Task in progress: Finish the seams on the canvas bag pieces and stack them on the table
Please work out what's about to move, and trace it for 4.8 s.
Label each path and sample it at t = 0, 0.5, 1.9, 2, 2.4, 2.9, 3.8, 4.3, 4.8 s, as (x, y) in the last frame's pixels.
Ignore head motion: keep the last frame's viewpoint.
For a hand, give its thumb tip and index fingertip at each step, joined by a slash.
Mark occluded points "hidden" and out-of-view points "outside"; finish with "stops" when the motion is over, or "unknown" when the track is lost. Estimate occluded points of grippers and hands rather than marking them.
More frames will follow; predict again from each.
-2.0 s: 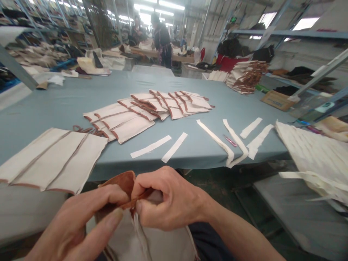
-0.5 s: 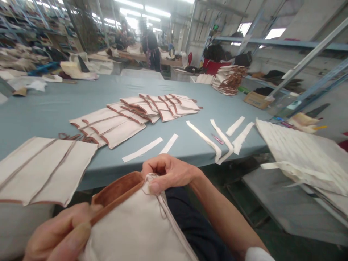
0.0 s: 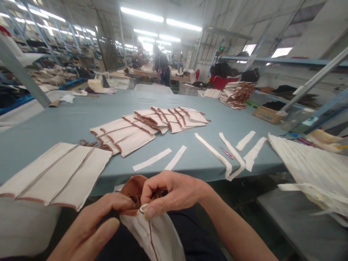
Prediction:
cream canvas bag piece with brown lining: (150, 225) (153, 227) (152, 235) (153, 236) (155, 238) (148, 238) (145, 233) (154, 224) (147, 230)
left hand: (121, 216)/(131, 211) (141, 207)/(140, 224) (128, 220)/(132, 219) (128, 220)/(134, 221) (144, 219)/(137, 238) (131, 211)/(135, 221) (130, 210)/(131, 223) unknown
right hand: (138, 245)/(147, 212) (140, 234)/(149, 208) (146, 223)/(158, 213) (147, 224)/(159, 213) (146, 232)/(158, 219) (140, 212)/(147, 210) (142, 212)/(147, 208) (143, 208)/(145, 207) (153, 213)/(151, 210)

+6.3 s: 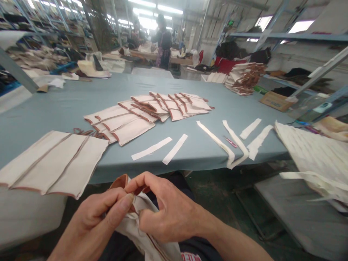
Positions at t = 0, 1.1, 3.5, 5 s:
cream canvas bag piece with brown lining: (141, 225) (129, 230) (137, 208) (162, 205)
white fabric strip: (152, 149) (152, 149) (151, 147) (155, 170)
left hand: (134, 192)/(122, 220) (110, 203)/(114, 222) (119, 190)/(122, 207) (146, 170)/(151, 171)
right hand: (138, 218)/(125, 199) (128, 229)/(121, 199) (135, 163)/(139, 155) (171, 166)/(170, 175)

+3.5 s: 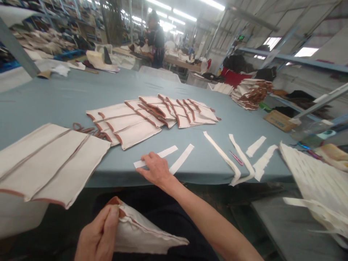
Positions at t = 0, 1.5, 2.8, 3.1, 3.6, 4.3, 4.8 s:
cream canvas bag piece with brown lining: (139, 232) (172, 238) outside outside outside outside (143, 255)
white fabric strip: (158, 156) (171, 196) (158, 232) (156, 228) (163, 227) (169, 242) (168, 258)
left hand: (120, 207)/(120, 228) (157, 192)/(158, 188) (169, 232)/(175, 245) (163, 231)/(167, 253) (161, 226)/(158, 257) (149, 243)/outside (144, 232)/(146, 237)
right hand: (137, 170)/(142, 162) (187, 190)/(180, 196) (150, 230)/(145, 232) (148, 222)/(144, 226) (154, 216)/(145, 222) (161, 222)/(157, 234) (160, 237)/(152, 245)

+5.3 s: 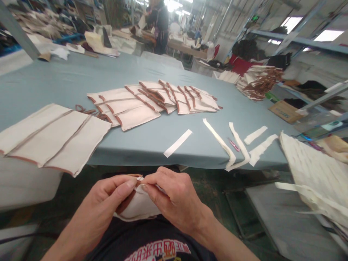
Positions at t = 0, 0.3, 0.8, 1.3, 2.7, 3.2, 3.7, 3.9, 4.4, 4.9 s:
cream canvas bag piece with brown lining: (137, 203) (136, 203) (137, 200) (139, 195) (147, 218) (143, 217) (141, 219) (137, 216) (142, 214) (142, 228)
white fabric strip: (141, 190) (139, 190) (139, 187) (141, 189) (157, 219) (150, 223) (145, 225) (148, 227) (149, 231) (136, 238)
left hand: (139, 181)/(143, 189) (140, 181)/(141, 192) (140, 180)/(144, 188) (138, 186)/(142, 185) (140, 198)/(140, 206) (128, 198)/(131, 207) (124, 205)/(134, 198) (121, 207)/(124, 204) (142, 198)/(128, 221) (132, 199)/(108, 225)
right hand: (142, 181)/(140, 189) (138, 181)/(142, 189) (139, 179)/(143, 187) (137, 182)/(142, 182) (138, 201)/(129, 188) (138, 202)/(141, 198) (133, 204)/(136, 200) (140, 206)/(140, 203) (145, 206)/(146, 203) (121, 225)/(143, 215)

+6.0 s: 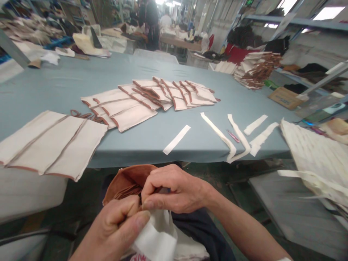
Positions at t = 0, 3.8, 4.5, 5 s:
cream canvas bag piece with brown lining: (152, 221) outside stops
white fabric strip: (155, 238) outside stops
cream canvas bag piece with brown lining: (52, 144) hidden (51, 167) (63, 170)
right hand: (133, 217)/(149, 210) outside (78, 181)/(50, 160) (89, 176)/(62, 161)

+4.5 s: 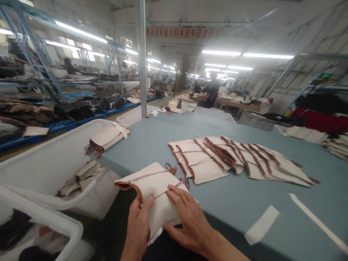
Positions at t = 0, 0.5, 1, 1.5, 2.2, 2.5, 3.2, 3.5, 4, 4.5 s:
cream canvas bag piece with brown lining: (155, 196) (169, 208) outside outside outside outside outside outside outside outside
left hand: (153, 194)/(151, 188) (173, 202)/(168, 197) (221, 259)/(217, 238) outside outside outside outside outside outside outside
right hand: (170, 224)/(164, 194) (187, 229)/(182, 206) outside outside outside outside outside outside outside outside

